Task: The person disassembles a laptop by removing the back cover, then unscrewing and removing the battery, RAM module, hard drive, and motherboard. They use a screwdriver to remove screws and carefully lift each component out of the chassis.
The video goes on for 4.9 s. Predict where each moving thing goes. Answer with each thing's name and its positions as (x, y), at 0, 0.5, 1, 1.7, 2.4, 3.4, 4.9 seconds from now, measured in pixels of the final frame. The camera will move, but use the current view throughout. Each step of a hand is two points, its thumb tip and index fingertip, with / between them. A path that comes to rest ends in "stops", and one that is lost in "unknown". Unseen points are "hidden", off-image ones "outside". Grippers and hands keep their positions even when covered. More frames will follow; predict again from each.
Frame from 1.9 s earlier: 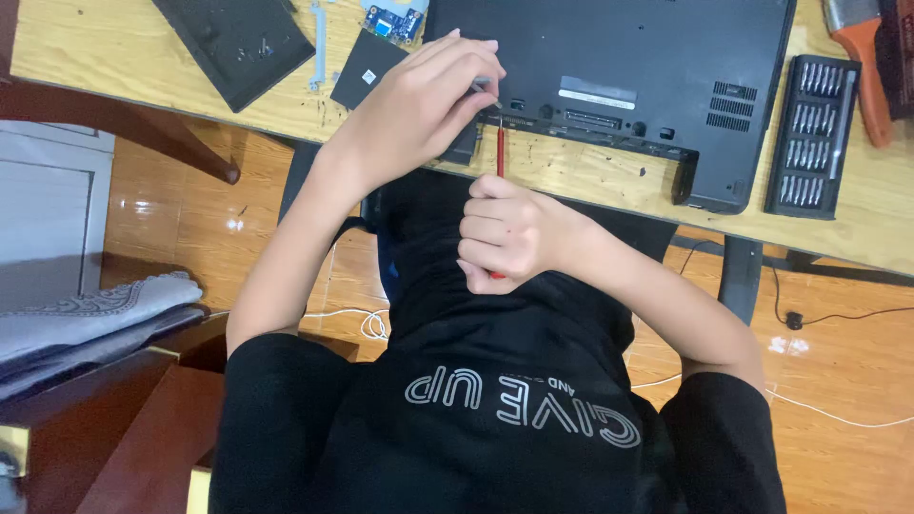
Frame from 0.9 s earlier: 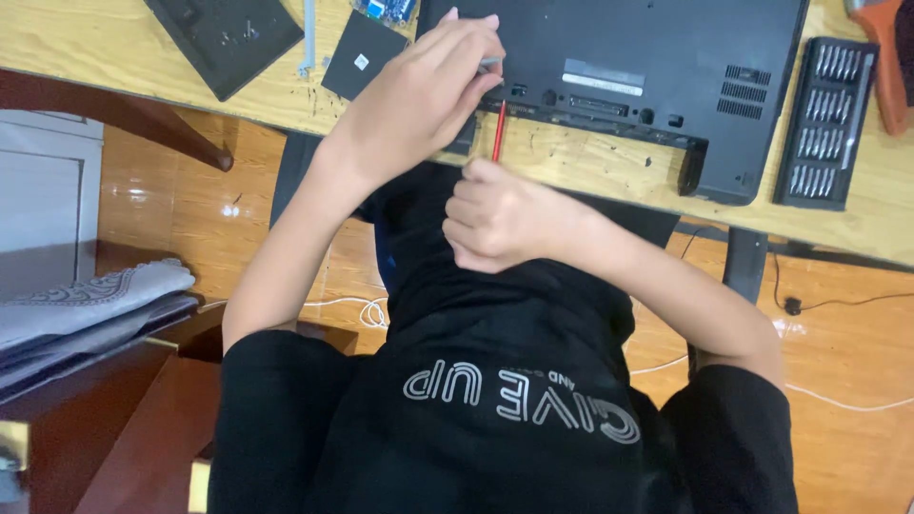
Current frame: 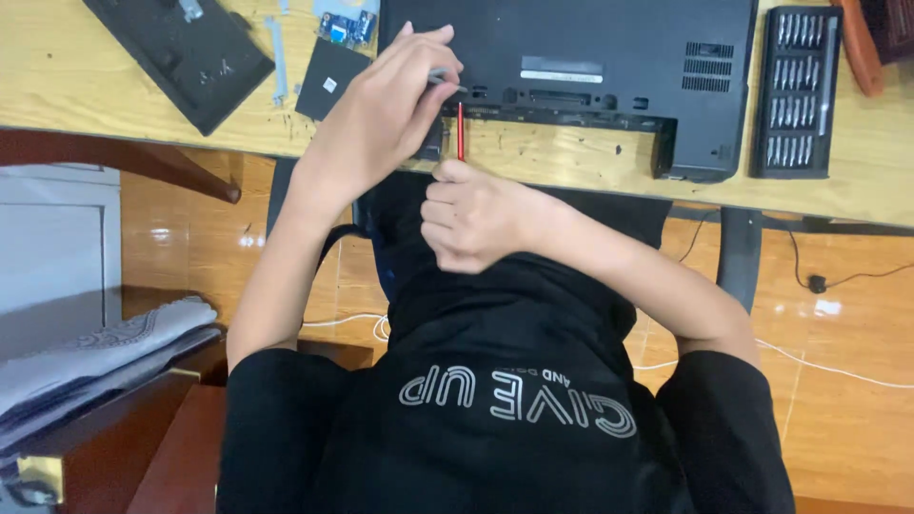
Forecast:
red-handled screwdriver: (460, 180) (462, 174) (443, 246) (427, 239) hidden (494, 199) (738, 143)
black laptop bottom cover: (568, 34) (568, 34) (568, 34) (568, 34) (568, 34) (568, 34) outside
left hand: (450, 87)/(446, 74) (450, 84)/(444, 69) (455, 94)/(446, 83) (441, 92)/(430, 77) (449, 84)/(439, 65) (459, 106)/(452, 96) (520, 124)/(529, 95)
right hand: (438, 248)/(458, 233) (430, 238)/(462, 231) (419, 310)/(445, 301) (396, 313)/(425, 289) (392, 248)/(413, 240) (448, 267)/(483, 261) (623, 98)/(589, 39)

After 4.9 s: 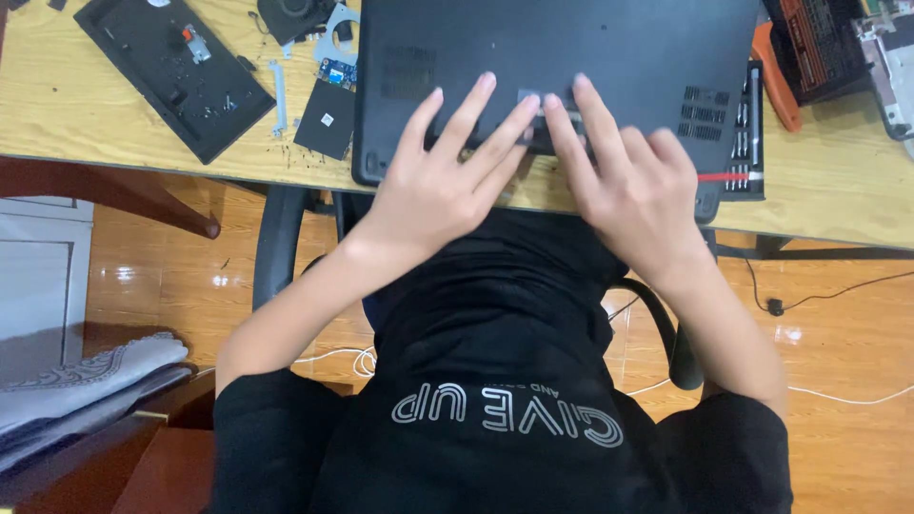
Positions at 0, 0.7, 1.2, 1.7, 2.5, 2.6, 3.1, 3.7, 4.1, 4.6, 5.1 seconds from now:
red-handled screwdriver: (683, 177) (681, 16) outside outside (643, 74) (650, 82) (648, 87) (600, 72) stops
black laptop bottom cover: (554, 43) outside outside outside outside outside hidden hidden hidden hidden hidden
silver L-shaped hex key: hidden hidden hidden (525, 12) (505, 65) (488, 59) (480, 65) (472, 72) (465, 77) (465, 76) (454, 75)
left hand: (498, 161)/(506, 137) (510, 47)/(529, 8) (512, 7)/outside (519, 16)/outside (494, 94)/(485, 96) (482, 91)/(483, 92) (481, 87)/(488, 74) (474, 102)/(490, 70) (467, 82)/(463, 70) (457, 86)/(463, 70) (474, 126)/(472, 102)
right hand: (586, 140)/(554, 92) (592, 16)/outside outside outside (631, 71)/(678, 31) (640, 79)/(697, 41) (651, 93)/(713, 59) (618, 98)/(626, 85) (585, 225)/(619, 150) (767, 143)/(782, 86) (543, 164)/(533, 112)

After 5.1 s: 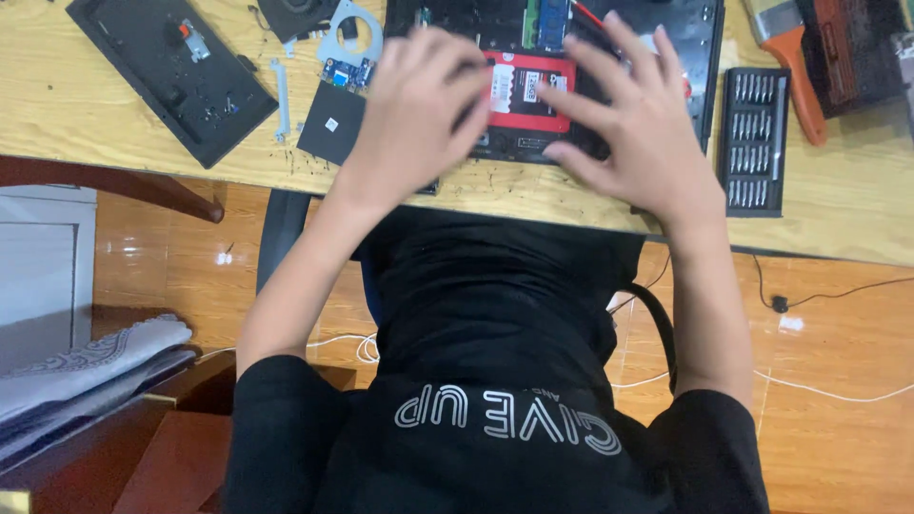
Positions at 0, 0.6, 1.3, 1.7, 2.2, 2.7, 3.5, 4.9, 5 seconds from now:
red-handled screwdriver: (628, 49) (628, 49) (628, 49) (628, 49) (665, 58) (685, 92) (627, 110) (568, 114) (564, 117)
left hand: (487, 104)/(486, 78) (502, 156)/(515, 97) (500, 162)/(496, 107) (503, 166)/(496, 114) (503, 163)/(497, 115) (500, 161)/(496, 113) (497, 171)/(507, 95) (487, 103)/(486, 86) (483, 97)/(485, 69)
right hand: (557, 147)/(550, 91) (561, 149)/(565, 96) (569, 129)/(582, 69) (583, 126)/(596, 97) (660, 100)/(697, 76) (746, 59)/(726, 88) (658, 90)/(656, 95) (579, 129)/(601, 113) (572, 132)/(587, 111)

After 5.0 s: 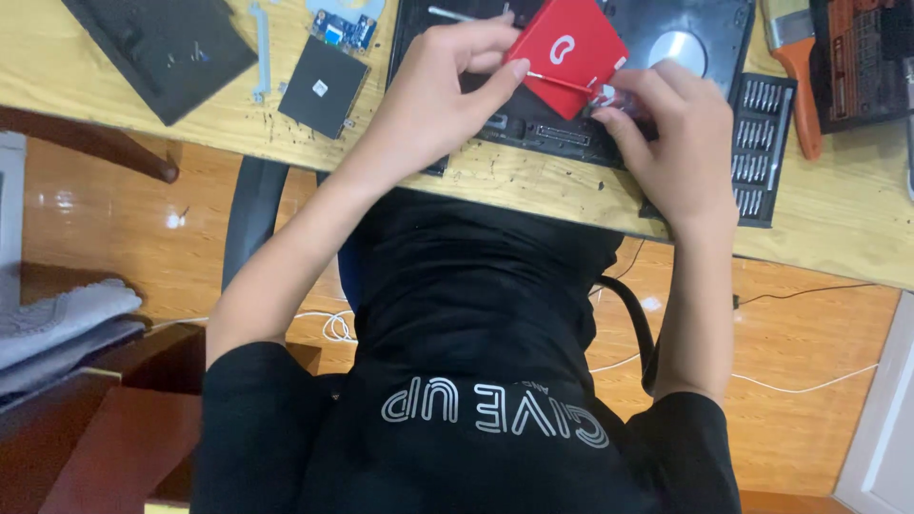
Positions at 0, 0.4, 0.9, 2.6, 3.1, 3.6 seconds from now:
red-handled screwdriver: (606, 96) (562, 68) (364, 1) hidden hidden outside
red SSD drive: (567, 51) (500, 21) outside outside stops
left hand: (524, 64)/(526, 34) (450, 55)/(463, 33) (255, 8)/outside (605, 29)/outside unknown
right hand: (601, 114)/(621, 93) (557, 94)/(570, 63) (371, 52)/outside unknown

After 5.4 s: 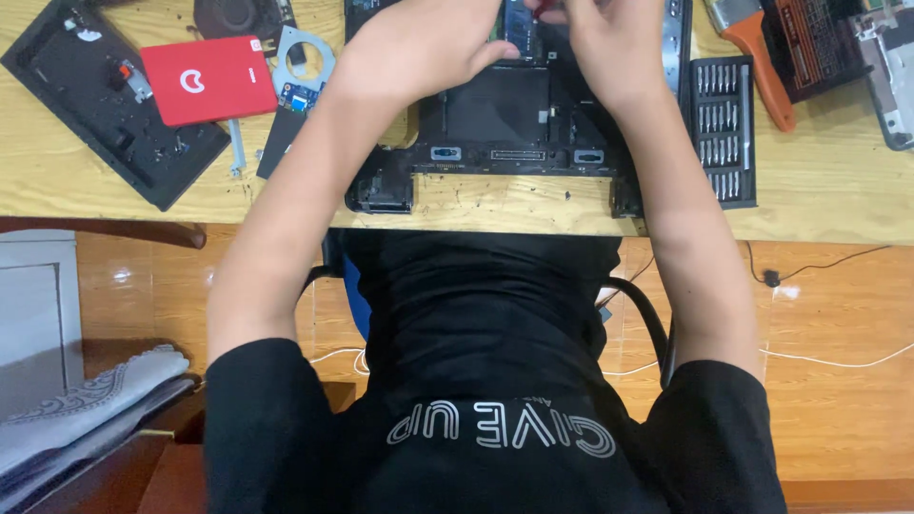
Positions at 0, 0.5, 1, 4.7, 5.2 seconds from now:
red-handled screwdriver: hidden hidden (531, 25) hidden outside
blue RAM module: (517, 26) (479, 25) (438, 25) hidden hidden
green RAM module: (500, 29) (500, 29) (500, 29) (503, 23) (481, 12)

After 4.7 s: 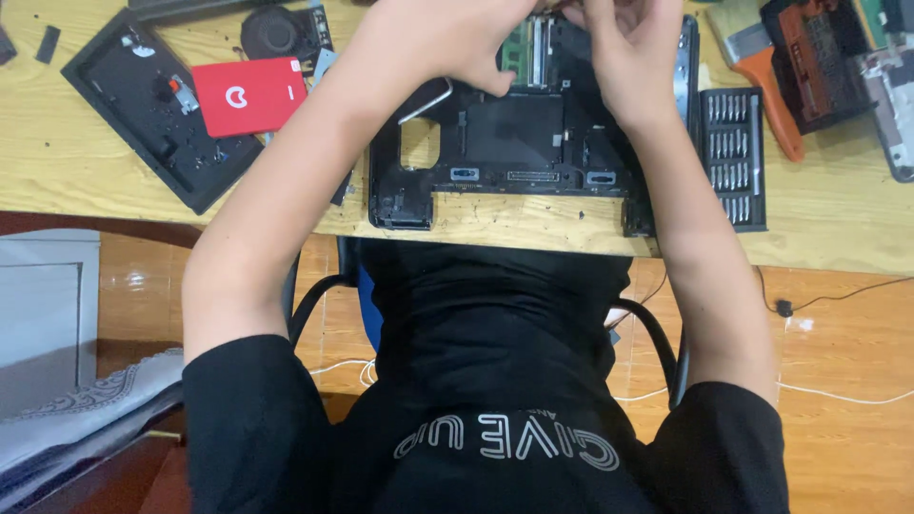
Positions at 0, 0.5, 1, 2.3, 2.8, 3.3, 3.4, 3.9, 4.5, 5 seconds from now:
red-handled screwdriver: hidden outside outside (475, 24) (290, 80) (308, 63) (323, 54) (532, 35) (605, 193) (596, 202)
silver L-shaped hex key: (427, 104) (427, 104) (427, 104) (427, 104) (300, 151) (366, 122) (381, 116) (396, 122) hidden hidden
green RAM module: (513, 54) (492, 44) (452, 48) (403, 31) (241, 87) (234, 93) (233, 95) (225, 102) stops
left hand: (506, 73)/(525, 6) (487, 76)/outside (464, 81)/(475, 11) (439, 54)/(426, 4) (275, 96)/(247, 73) (278, 105)/(255, 86) (294, 107)/(269, 77) (371, 134)/(364, 128) (469, 158)/(497, 134) (454, 228)/(426, 153)

